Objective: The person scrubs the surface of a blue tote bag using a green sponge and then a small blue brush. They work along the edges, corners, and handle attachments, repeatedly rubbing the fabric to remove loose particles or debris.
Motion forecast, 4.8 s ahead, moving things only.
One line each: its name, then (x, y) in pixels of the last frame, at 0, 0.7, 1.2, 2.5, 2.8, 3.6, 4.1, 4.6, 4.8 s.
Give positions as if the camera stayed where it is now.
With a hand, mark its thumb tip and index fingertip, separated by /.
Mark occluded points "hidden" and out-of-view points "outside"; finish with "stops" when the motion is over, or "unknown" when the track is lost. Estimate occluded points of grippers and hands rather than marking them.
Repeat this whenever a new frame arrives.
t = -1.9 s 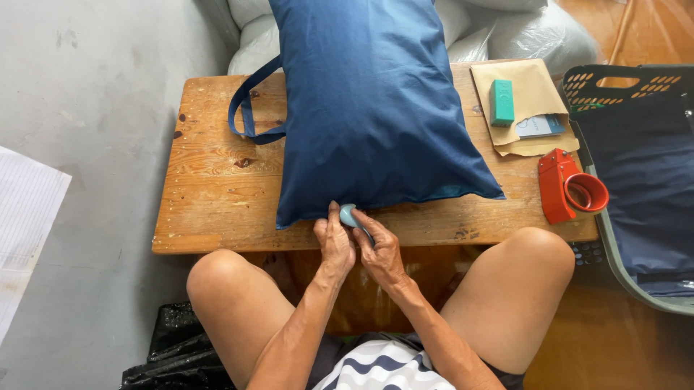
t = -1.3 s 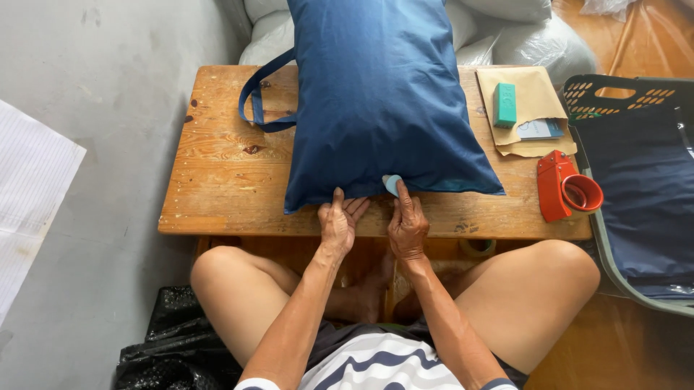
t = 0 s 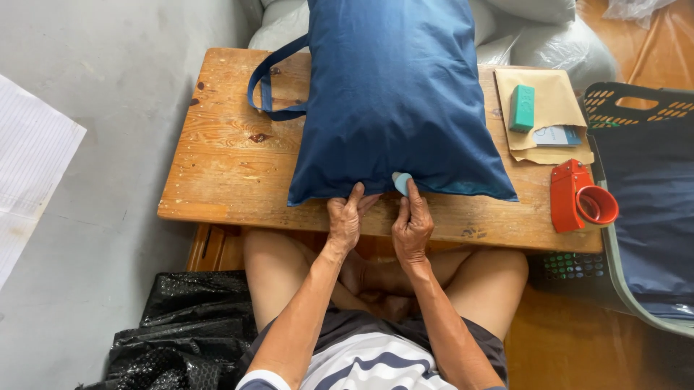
blue tote bag: (395, 76) (399, 80) (399, 79) (402, 74) (392, 88) (394, 107) stops
small light blue brush: (403, 184) (420, 192) (414, 193) (428, 189) (423, 189) (392, 231) (377, 227) (489, 259) (492, 251)
left hand: (363, 184)/(369, 183) (365, 188)/(380, 194) (364, 186)/(380, 192) (370, 193)/(373, 196) (367, 198)/(370, 195) (370, 223)/(377, 233) (368, 215)/(380, 228) (303, 223)/(298, 234) (294, 216)/(282, 227)
right hand: (407, 198)/(408, 178) (419, 205)/(424, 185) (416, 208)/(419, 186) (437, 204)/(433, 184) (432, 203)/(427, 183) (397, 247)/(398, 226) (377, 243)/(376, 221) (478, 244)/(470, 259) (492, 223)/(479, 239)

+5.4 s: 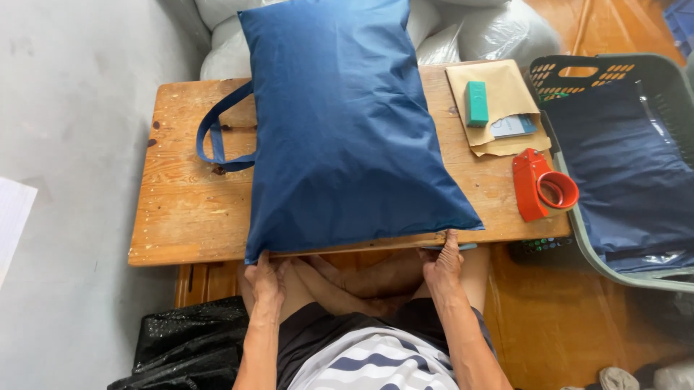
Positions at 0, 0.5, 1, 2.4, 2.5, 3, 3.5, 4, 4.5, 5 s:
small light blue brush: (461, 247) (414, 235) (368, 241) (384, 237) (412, 231) (438, 229) (434, 231) (421, 232) (447, 233) (454, 243)
left hand: (266, 242)/(259, 251) (323, 239)/(347, 239) (342, 230)/(356, 240) (370, 227)/(381, 232) (374, 219)/(389, 223) (376, 215)/(395, 220) (399, 215)/(415, 215) (403, 220)/(415, 219) (432, 218)/(445, 220) (428, 222)/(444, 222)
right hand: (451, 222)/(449, 236) (417, 248)/(409, 264) (374, 249)/(374, 265) (387, 246)/(388, 257) (419, 240)/(417, 254) (445, 242)/(437, 248) (440, 241)/(442, 234) (426, 243)/(427, 232) (448, 243)/(453, 231) (463, 254)/(465, 241)

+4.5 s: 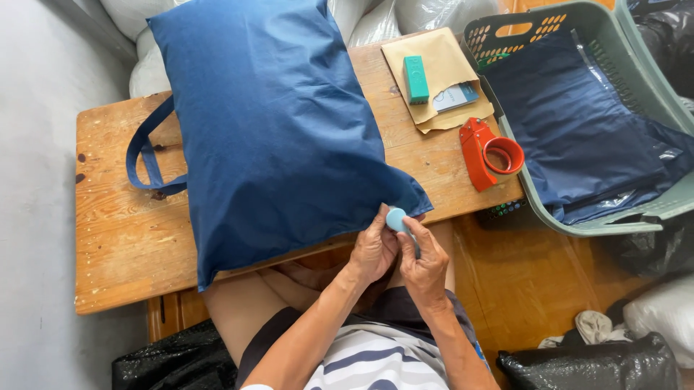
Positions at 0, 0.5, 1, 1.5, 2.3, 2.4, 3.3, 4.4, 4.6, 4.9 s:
blue tote bag: (273, 128) (272, 128) (270, 127) (276, 126) (276, 125) (268, 122) (266, 143) (265, 120) (259, 121) (254, 125)
small light blue brush: (398, 221) (407, 229) (425, 221) (409, 220) (439, 203) (431, 207) (468, 158) (326, 270) (320, 247) (325, 245)
left hand: (385, 207)/(399, 206) (383, 211)/(399, 208) (380, 207)/(404, 211) (383, 212)/(396, 216) (353, 221)/(366, 241) (335, 231)/(341, 254) (163, 246)/(172, 254) (247, 178)/(220, 160) (243, 172)/(211, 162) (252, 208)/(233, 198)
right hand: (401, 232)/(403, 218) (417, 239)/(418, 226) (434, 233)/(434, 221) (420, 235)/(419, 220) (426, 213)/(436, 210) (419, 217)/(427, 216) (451, 161)/(465, 159) (320, 282)/(321, 268) (314, 261)/(321, 259) (315, 258)/(326, 261)

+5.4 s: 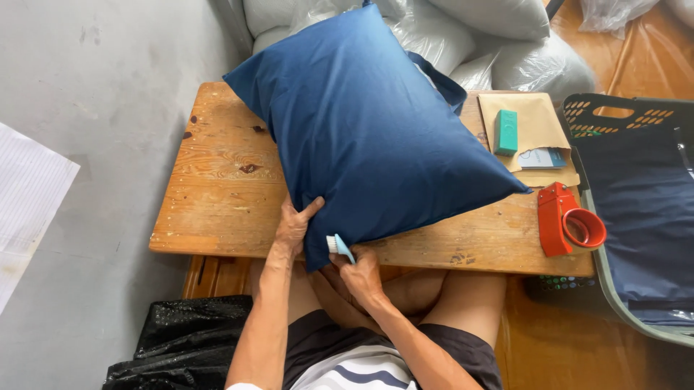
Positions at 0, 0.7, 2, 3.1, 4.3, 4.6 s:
small light blue brush: (340, 247) (361, 261) (376, 253) (374, 248) (353, 262) (362, 257)
left hand: (323, 194)/(307, 177) (303, 254)/(311, 262) (304, 262)/(317, 266) (321, 263)/(344, 258) (324, 259)/(348, 260) (337, 252)/(352, 250)
right hand: (334, 254)/(340, 262) (356, 277)/(369, 260) (382, 263)/(384, 252) (378, 259)/(382, 247) (359, 272)/(362, 258) (366, 266)/(369, 256)

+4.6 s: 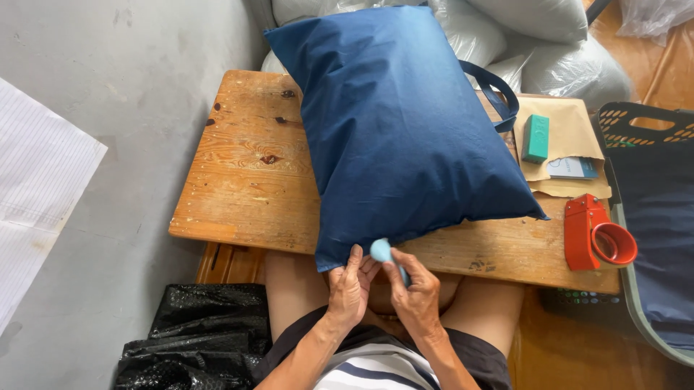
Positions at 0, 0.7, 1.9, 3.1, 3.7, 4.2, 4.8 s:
small light blue brush: (383, 253) (375, 260) (388, 246) (439, 245) (466, 243) (465, 251) (469, 253)
left hand: (357, 246)/(372, 245) (354, 252)/(369, 254) (359, 242)/(377, 253) (365, 239)/(384, 253) (392, 238)/(408, 251) (380, 238)/(392, 255) (396, 236)/(408, 258)
right hand: (386, 263)/(390, 252) (381, 271)/(384, 258) (393, 254)/(394, 245) (441, 255)/(446, 246) (467, 257)/(477, 243) (466, 262)/(474, 250) (468, 265)/(479, 254)

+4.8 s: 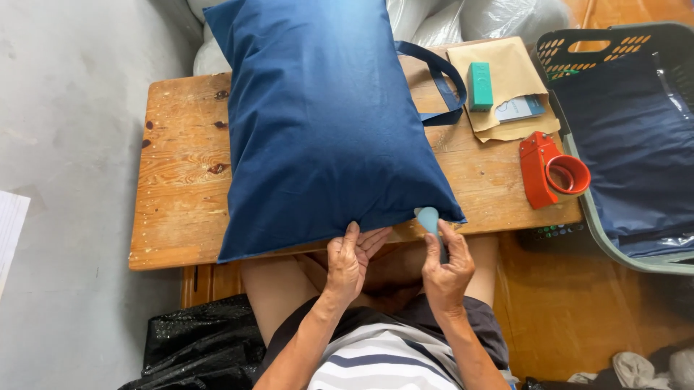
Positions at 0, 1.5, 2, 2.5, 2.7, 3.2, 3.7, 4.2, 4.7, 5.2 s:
small light blue brush: (428, 221) (460, 222) (462, 219) (464, 227) (468, 225) (471, 218) (428, 184) (380, 207) (321, 224) (324, 205)
left hand: (355, 222)/(371, 240) (406, 211)/(418, 220) (423, 219)/(434, 226) (419, 220)/(423, 236) (417, 219)/(420, 237) (279, 262)/(276, 266) (242, 194)/(210, 180) (250, 195)/(222, 198) (316, 233)/(324, 233) (299, 247)/(288, 233)
right hand: (430, 233)/(438, 220) (465, 236)/(472, 224) (465, 233)/(474, 221) (469, 239)/(475, 226) (473, 239)/(479, 227) (476, 234)/(485, 219) (430, 198)/(439, 181) (387, 219)/(384, 203) (333, 237)/(323, 221) (339, 216)/(327, 200)

